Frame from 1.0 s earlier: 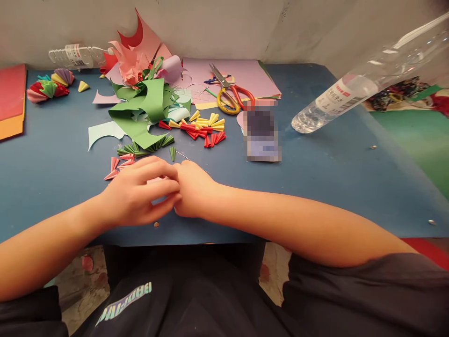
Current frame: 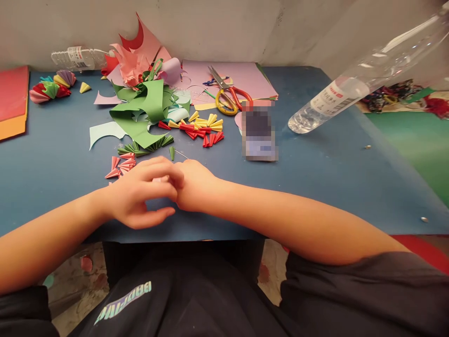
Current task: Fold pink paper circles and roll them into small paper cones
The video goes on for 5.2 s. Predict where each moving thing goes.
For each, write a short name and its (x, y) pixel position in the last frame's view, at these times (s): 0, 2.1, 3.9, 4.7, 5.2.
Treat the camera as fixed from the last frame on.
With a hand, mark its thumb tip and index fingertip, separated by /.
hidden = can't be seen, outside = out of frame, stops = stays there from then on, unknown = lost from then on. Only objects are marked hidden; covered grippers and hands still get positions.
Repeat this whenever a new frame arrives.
pink paper circle: hidden (179, 182) (179, 182) (189, 181) (189, 179)
left hand: (173, 212)/(178, 212) (173, 194)/(179, 195) (172, 194)/(176, 198) (179, 191)/(181, 195) (181, 193)/(185, 188)
right hand: (166, 193)/(165, 192) (270, 131)/(261, 121) (271, 129)/(267, 114) (190, 198)/(190, 201) (191, 194)/(186, 193)

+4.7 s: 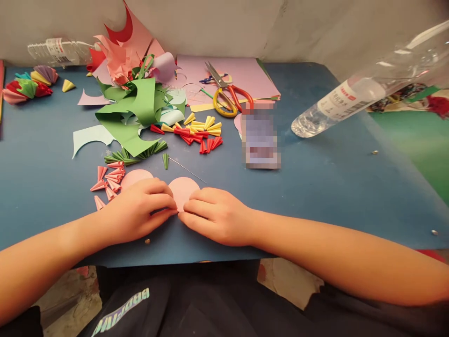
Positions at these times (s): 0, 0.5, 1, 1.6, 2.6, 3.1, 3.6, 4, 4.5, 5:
left hand: (172, 206)/(174, 210) (174, 207)/(178, 201) (173, 201)/(176, 204) (175, 202)/(179, 202) (171, 203)/(177, 202) (171, 202)/(177, 202) (170, 202)/(177, 202) (168, 204)/(181, 202) (170, 206)/(181, 202) (168, 207)/(177, 203)
right hand: (184, 214)/(185, 216) (186, 208)/(181, 207) (193, 205)/(189, 208) (193, 204)/(193, 204) (193, 202)/(195, 204) (193, 203)/(194, 204) (194, 204)/(193, 206) (194, 203)/(194, 205) (192, 201)/(194, 205) (192, 205)/(189, 203)

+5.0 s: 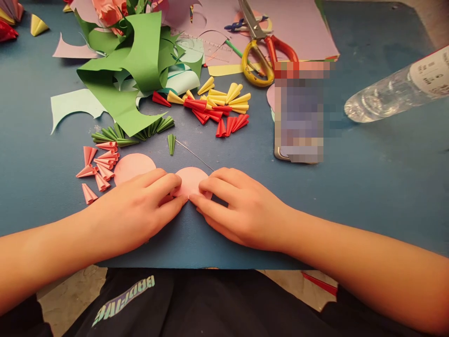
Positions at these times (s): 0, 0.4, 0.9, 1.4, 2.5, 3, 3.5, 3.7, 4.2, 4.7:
pink paper circle: (190, 183) (189, 184) (190, 185) (189, 188) (186, 194) (184, 193) stops
left hand: (170, 206)/(182, 198) (168, 206)/(176, 203) (160, 198)/(163, 204) (177, 199)/(192, 186) (176, 204)/(181, 193) (176, 203)/(176, 203) (176, 201)/(175, 201) (176, 202)/(173, 205) (177, 202)/(174, 203) (176, 205)/(172, 206)
right hand: (200, 204)/(196, 200) (197, 209)/(190, 199) (205, 209)/(213, 213) (202, 203)/(203, 208) (198, 205)/(188, 203) (197, 202)/(189, 199) (195, 200)/(188, 195) (195, 201)/(189, 197) (195, 202)/(186, 190) (195, 203)/(192, 196)

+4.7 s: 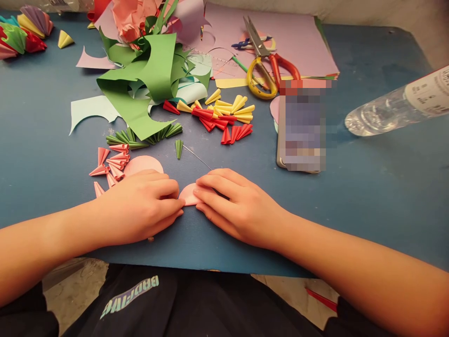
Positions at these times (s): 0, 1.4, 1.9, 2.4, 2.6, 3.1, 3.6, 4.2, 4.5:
pink paper circle: (189, 195) (189, 194) (191, 193) (194, 194) (194, 194) (198, 194) (196, 194) (193, 203) (197, 191)
left hand: (182, 205)/(178, 207) (183, 203)/(179, 202) (183, 207)/(182, 204) (174, 209)/(176, 207) (172, 211)/(179, 205) (174, 211)/(182, 204) (180, 215)/(168, 215) (182, 211)/(194, 187) (190, 206)/(192, 182)
right hand: (201, 204)/(198, 198) (201, 203)/(194, 194) (200, 203)/(193, 194) (199, 207)/(194, 204) (197, 211)/(192, 205) (202, 201)/(218, 201) (197, 201)/(202, 183) (208, 203)/(202, 199) (207, 198)/(205, 183)

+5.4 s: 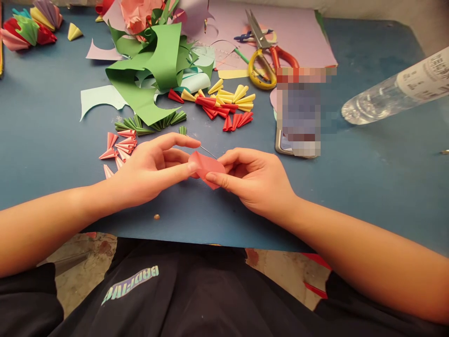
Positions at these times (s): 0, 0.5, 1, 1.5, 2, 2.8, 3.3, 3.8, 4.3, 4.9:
pink paper circle: (207, 169) (213, 172) (204, 181) (207, 179) (202, 179) (210, 181) (203, 199) (200, 197) stops
left hand: (201, 169)/(201, 150) (205, 172)/(206, 160) (201, 179)/(193, 162) (202, 180)/(197, 171) (195, 160)/(200, 164) (204, 180)/(201, 168) (202, 182)/(203, 180) (203, 184)/(206, 180) (201, 184)/(209, 181) (203, 188)/(208, 183)
right hand: (202, 177)/(213, 173) (205, 170)/(231, 179) (202, 178)/(219, 182) (215, 185)/(199, 177) (220, 186)/(196, 177) (202, 191)/(205, 173) (203, 186)/(205, 190) stops

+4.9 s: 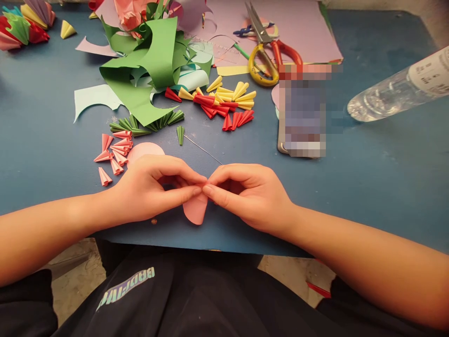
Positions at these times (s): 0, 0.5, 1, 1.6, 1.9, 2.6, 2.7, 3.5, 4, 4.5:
pink paper circle: (196, 203) (196, 204) (196, 203) (197, 210) (203, 235) (205, 228) (206, 226) (203, 202) (203, 199) (197, 195)
left hand: (200, 192)/(206, 187) (201, 192)/(206, 187) (200, 191)/(209, 187) (206, 197)/(207, 189) (207, 225)/(203, 218) (198, 202)/(193, 215) (197, 201)/(192, 214) (197, 182)/(190, 193) (199, 183)/(191, 184) (199, 186)/(198, 177)
right hand: (203, 190)/(205, 195) (200, 196)/(207, 195) (203, 195)/(210, 196) (204, 193)/(208, 203) (203, 217)/(213, 226) (202, 209)/(213, 219) (202, 209)/(213, 219) (206, 193)/(219, 206) (205, 191)/(223, 207) (206, 188)/(232, 206)

